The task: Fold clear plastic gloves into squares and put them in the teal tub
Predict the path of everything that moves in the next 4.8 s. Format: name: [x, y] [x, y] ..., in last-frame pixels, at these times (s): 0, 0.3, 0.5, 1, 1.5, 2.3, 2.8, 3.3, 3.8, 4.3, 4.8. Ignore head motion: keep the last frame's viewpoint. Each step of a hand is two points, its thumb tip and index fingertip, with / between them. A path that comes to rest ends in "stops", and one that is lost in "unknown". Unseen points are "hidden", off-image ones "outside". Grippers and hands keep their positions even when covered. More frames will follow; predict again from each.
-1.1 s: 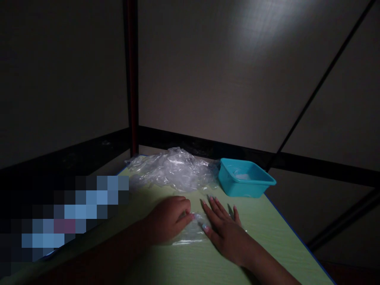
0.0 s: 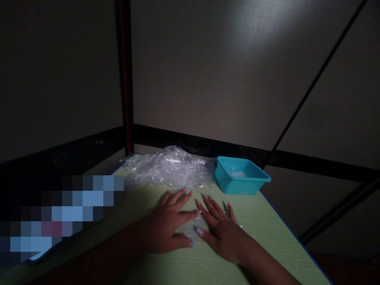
left hand: [190, 248]/[199, 213] [187, 251]/[198, 218] [186, 252]/[196, 214] [184, 254]/[194, 211] [185, 254]/[194, 211] [184, 201]/[187, 191] [183, 211]/[177, 206] [177, 238]/[171, 214] [179, 224]/[170, 218] [177, 227]/[173, 222] [185, 233]/[176, 234]

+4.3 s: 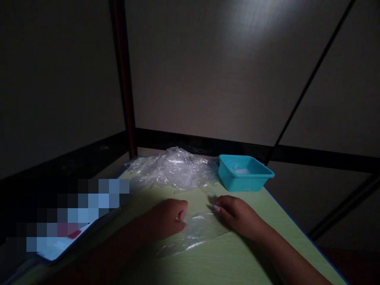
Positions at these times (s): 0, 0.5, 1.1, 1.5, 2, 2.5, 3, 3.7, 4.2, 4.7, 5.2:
clear plastic glove: [196, 229] [197, 229] [195, 229] [196, 229] [189, 237] stops
left hand: [182, 226]/[178, 222] [191, 231]/[182, 233] [187, 211]/[180, 214] [186, 221]/[176, 217] [185, 216]/[178, 217] [179, 222]/[179, 218] [182, 230]/[183, 229] [182, 242]/[180, 232] [177, 257]/[189, 219] [177, 255]/[186, 220] [179, 250]/[182, 221]
right hand: [218, 208]/[217, 211] [218, 208]/[216, 212] [218, 209]/[217, 213] [217, 209]/[215, 211] [199, 270]/[185, 226] [202, 253]/[192, 222] [201, 251]/[194, 229] [201, 251]/[190, 226] [202, 251]/[189, 226] [200, 243]/[190, 210] unknown

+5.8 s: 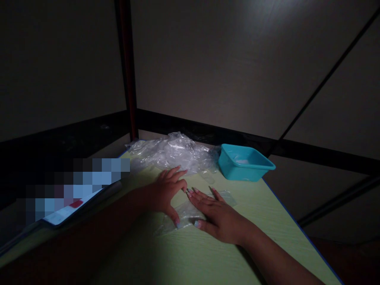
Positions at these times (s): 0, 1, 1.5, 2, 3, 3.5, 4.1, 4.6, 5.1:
clear plastic glove: [188, 212] [196, 215] [195, 215] [195, 215] [196, 213] [192, 209] [193, 211] [193, 212] [197, 213]
left hand: [178, 226]/[185, 191] [177, 237]/[194, 207] [176, 239]/[195, 206] [177, 241]/[196, 204] [178, 237]/[195, 198] [186, 231]/[196, 193] [189, 231]/[200, 200] [190, 229]/[202, 201] [192, 228]/[210, 209]

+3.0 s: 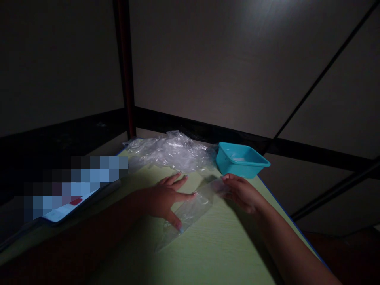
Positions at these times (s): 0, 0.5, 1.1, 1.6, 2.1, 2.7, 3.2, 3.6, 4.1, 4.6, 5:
clear plastic glove: [195, 208] [191, 205] [192, 207] [193, 207] [196, 208] [196, 207] [197, 203] [196, 203] [194, 209] [189, 214] [186, 223]
left hand: [178, 232]/[194, 194] [186, 226]/[195, 190] [189, 226]/[199, 196] [189, 224]/[200, 197] [191, 223]/[209, 204] [193, 223]/[209, 208] [193, 223]/[209, 209] [192, 225]/[210, 212] [193, 224]/[193, 181] [189, 221]/[193, 183] [179, 214]/[192, 185]
right hand: [223, 178]/[223, 181] [211, 185]/[203, 179] [216, 176]/[209, 175] [213, 178]/[206, 178] [215, 176]/[208, 177] [217, 174]/[204, 172] [202, 192]/[198, 177] [204, 198]/[198, 180] [205, 201]/[197, 179] [209, 207]/[190, 186] [211, 213]/[183, 195]

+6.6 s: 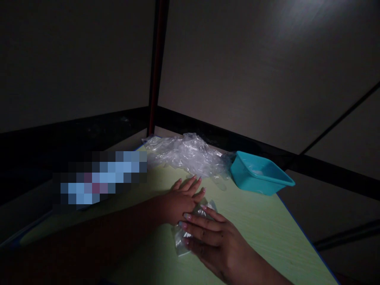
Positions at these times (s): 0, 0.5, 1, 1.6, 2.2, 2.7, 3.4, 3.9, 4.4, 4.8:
clear plastic glove: [186, 234] [187, 233] [187, 234] [187, 235] [187, 234] [187, 234] [189, 229] [193, 219] [195, 220] [193, 217]
left hand: [194, 218]/[207, 193] [195, 215]/[207, 192] [196, 216]/[208, 190] [195, 217]/[208, 187] [198, 212]/[197, 204] [199, 214]/[200, 211] [208, 202]/[215, 192] [206, 206]/[213, 184] [186, 244]/[212, 190] [179, 240]/[206, 188]
right hand: [195, 249]/[183, 242] [194, 253]/[179, 245] outside/[178, 246] outside/[178, 248] [198, 281]/[178, 249] [197, 258]/[178, 248] [198, 275]/[179, 245] [202, 279]/[185, 232] [200, 277]/[186, 237] [201, 264]/[188, 224]

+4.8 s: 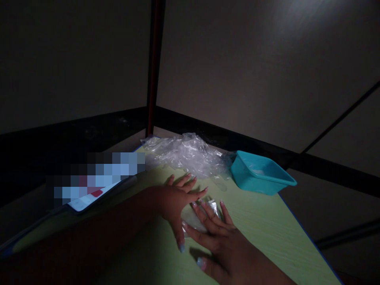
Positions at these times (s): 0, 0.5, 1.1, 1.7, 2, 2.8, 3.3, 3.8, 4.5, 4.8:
clear plastic glove: [194, 220] [195, 224] [199, 220] [202, 218] [203, 217] [190, 206] [184, 200] [180, 198] stops
left hand: [178, 245]/[206, 189] [186, 238]/[206, 187] [189, 238]/[205, 187] [200, 245]/[211, 200] [196, 244]/[208, 196] [216, 212]/[221, 185] [226, 226]/[226, 200] [223, 224]/[218, 196] [228, 234]/[229, 203] [225, 225]/[222, 197]
right hand: [202, 270]/[188, 228] [204, 256]/[195, 212] [213, 223]/[211, 195] [212, 225]/[210, 195] [216, 210]/[213, 188] [200, 214]/[200, 187] [196, 215]/[198, 186] [194, 219]/[193, 188] stops

